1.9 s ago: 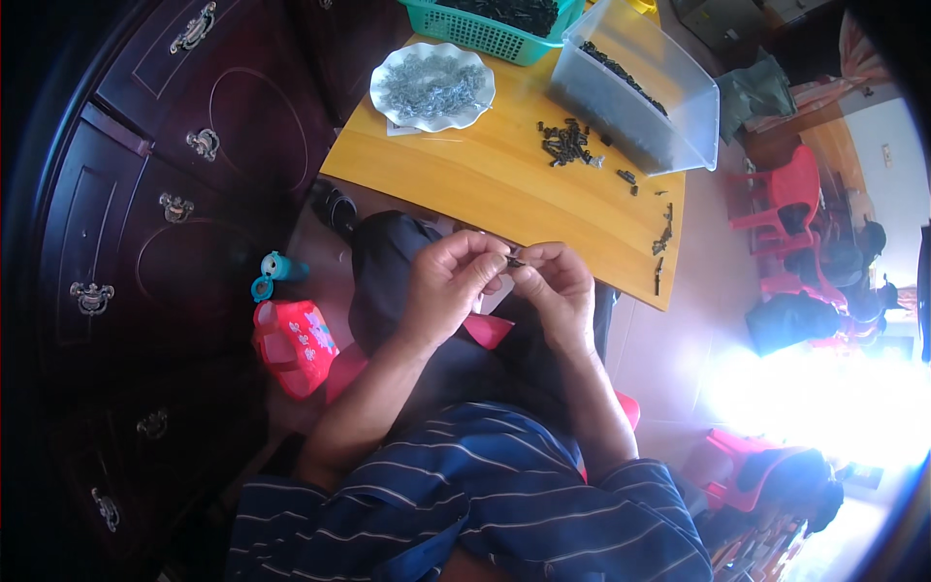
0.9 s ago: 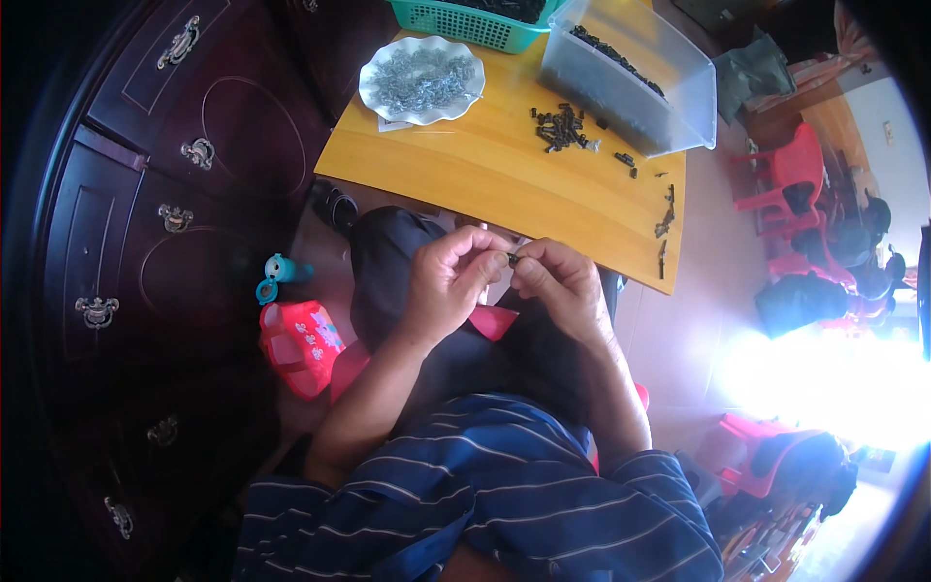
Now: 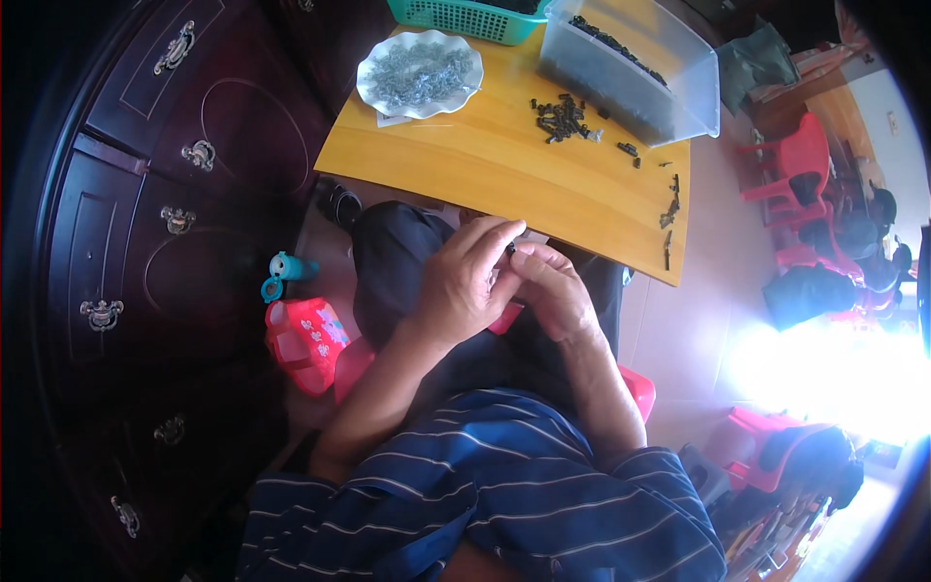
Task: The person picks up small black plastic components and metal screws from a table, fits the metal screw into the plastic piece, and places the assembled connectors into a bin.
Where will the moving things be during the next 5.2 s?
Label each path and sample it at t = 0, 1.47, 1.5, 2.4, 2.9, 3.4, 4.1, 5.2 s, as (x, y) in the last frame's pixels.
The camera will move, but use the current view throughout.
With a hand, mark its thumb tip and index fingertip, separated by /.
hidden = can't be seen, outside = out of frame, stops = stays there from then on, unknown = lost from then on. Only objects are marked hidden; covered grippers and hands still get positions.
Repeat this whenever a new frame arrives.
small black plastic connector: (511, 249) (510, 259) (511, 258) (583, 8) hidden hidden hidden hidden
small black plastic connector body: hidden hidden hidden hidden hidden hidden (533, 185) (507, 237)
left hand: (512, 260)/(519, 214) (516, 260)/(520, 237) (515, 260)/(519, 236) (513, 251)/(514, 242) (520, 258)/(517, 251) unknown
right hand: (525, 248)/(507, 250) (537, 245)/(504, 250) (537, 245)/(503, 250) (567, 18)/(568, 9) (574, 147)/(573, 142) (564, 145)/(566, 138) (543, 186)/(547, 183) (511, 239)/(507, 235)

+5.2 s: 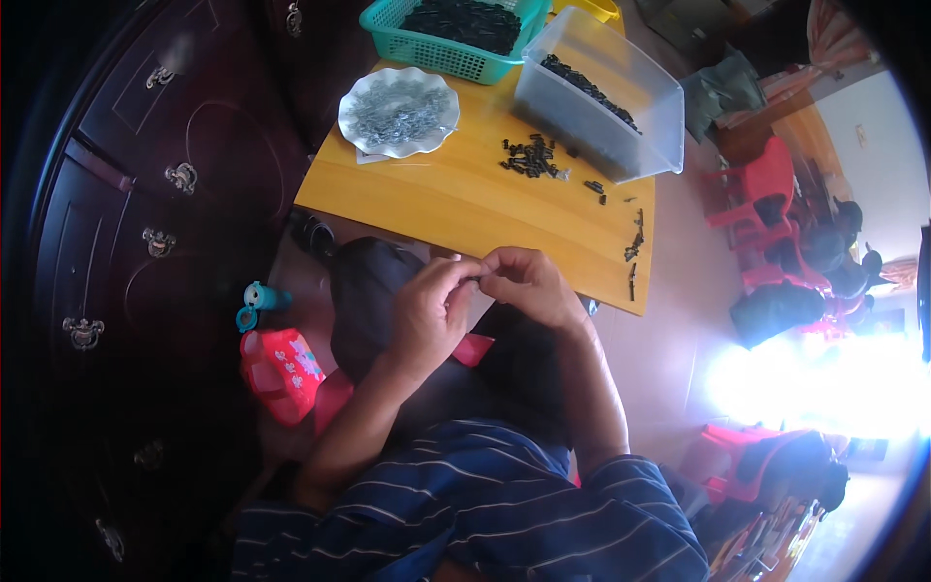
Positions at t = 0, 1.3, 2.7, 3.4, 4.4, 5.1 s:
right hand: (483, 277)/(479, 273) (575, 184)/(574, 182) (509, 255)/(500, 265) (491, 270)/(486, 286) (484, 271)/(481, 278) (534, 207)/(534, 214)

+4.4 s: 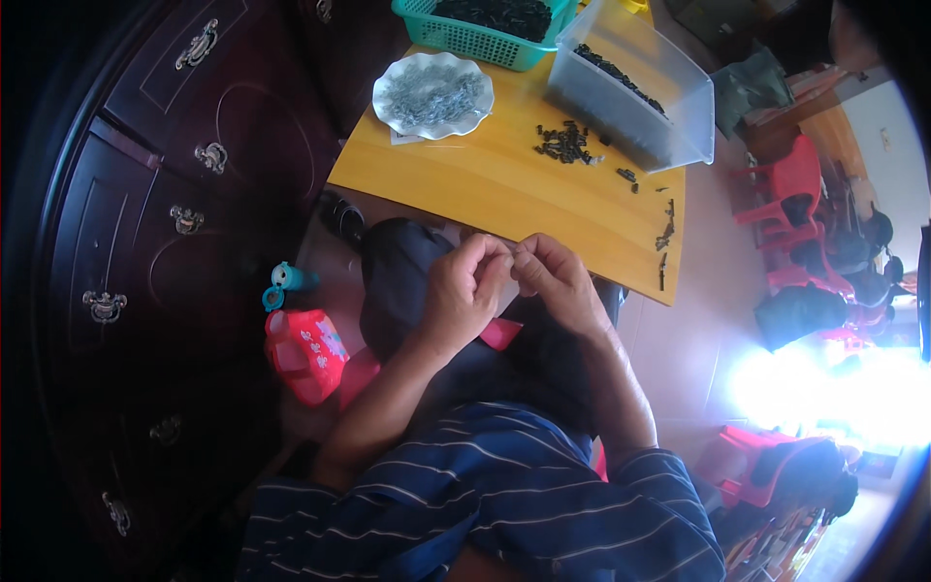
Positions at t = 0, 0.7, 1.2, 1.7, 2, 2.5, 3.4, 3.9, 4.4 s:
right hand: (518, 252)/(514, 260) (567, 191)/(567, 199) (587, 165)/(591, 164) (575, 183)/(579, 182) (576, 162)/(579, 163) (584, 180)/(586, 178) (526, 254)/(513, 266) (540, 235)/(545, 238) (580, 161)/(584, 162)

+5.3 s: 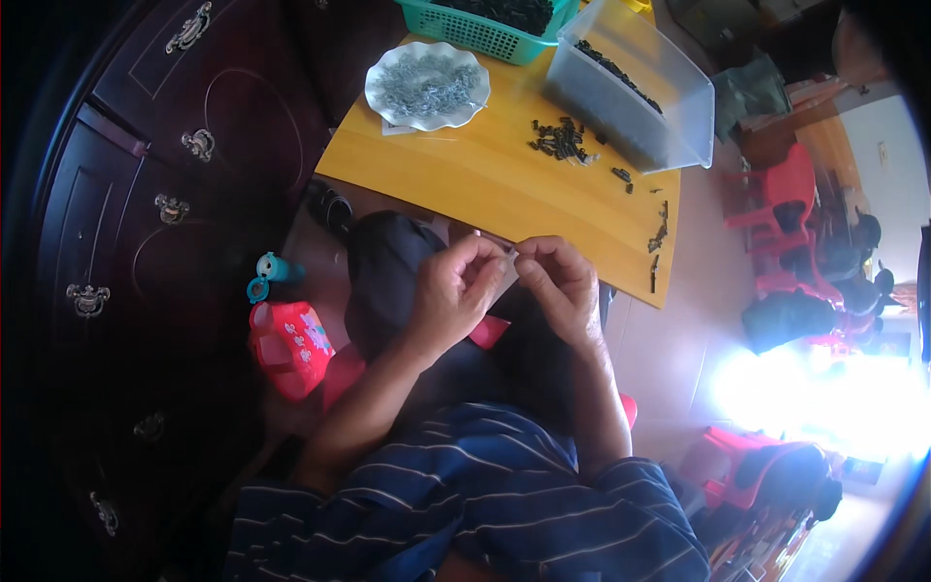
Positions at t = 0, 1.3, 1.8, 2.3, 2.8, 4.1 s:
small black plastic connector body: (505, 256) (509, 263) (512, 276) (510, 267) (508, 266) (509, 258)
small black plastic cap: hidden hidden hidden hidden (530, 148) (522, 252)
left hand: (501, 257)/(499, 261) (506, 266)/(505, 257) (513, 279)/(512, 266) (507, 276)/(511, 258) (505, 274)/(510, 256) (506, 261)/(504, 248)
right hand: (521, 259)/(522, 249) (524, 262)/(529, 256) (526, 272)/(526, 257) (556, 178)/(560, 175) (529, 146)/(534, 145) (530, 253)/(528, 240)

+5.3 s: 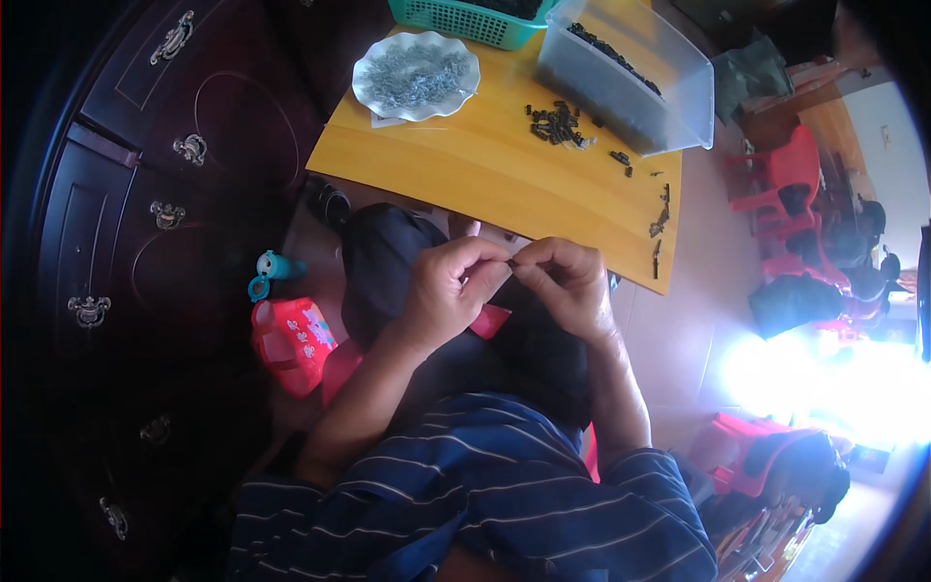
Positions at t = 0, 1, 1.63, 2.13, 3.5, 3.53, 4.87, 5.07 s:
small black plastic connector body: (511, 263) (503, 253) (502, 258) (505, 267) (483, 223) (488, 199) hidden hidden
small black plastic connector body: hidden hidden hidden hidden hidden hidden (550, 148) (552, 169)
left hand: (501, 262)/(501, 255) (506, 257)/(512, 234) (500, 268)/(510, 231) (500, 277)/(515, 240) (445, 218)/(465, 220) (447, 218)/(467, 220) unknown
right hand: (521, 265)/(522, 263) (510, 258)/(491, 257) (522, 246)/(492, 246) (523, 253)/(493, 252) (499, 207)/(498, 205) (497, 188)/(495, 187) (555, 147)/(557, 143) (558, 167)/(560, 167)

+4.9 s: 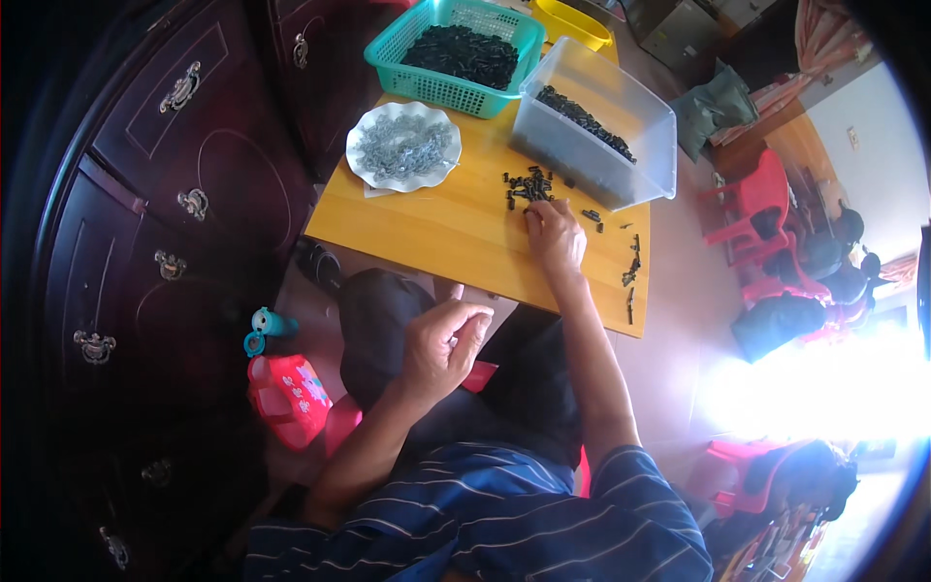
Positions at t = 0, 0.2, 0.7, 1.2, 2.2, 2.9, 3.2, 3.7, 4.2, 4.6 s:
small black plastic connector body: (527, 211) (530, 231) (473, 299) (461, 294) (452, 304) (463, 300) (460, 296) (469, 296) (483, 309) (479, 310)
right hand: (532, 209)/(533, 205) (535, 229)/(537, 228) (479, 293)/(476, 289) (464, 190)/(470, 188) (548, 211)/(551, 206) (534, 206)/(535, 205) (533, 211)/(537, 210) (492, 292)/(492, 283) (494, 305)/(501, 296) (506, 267)/(509, 260)

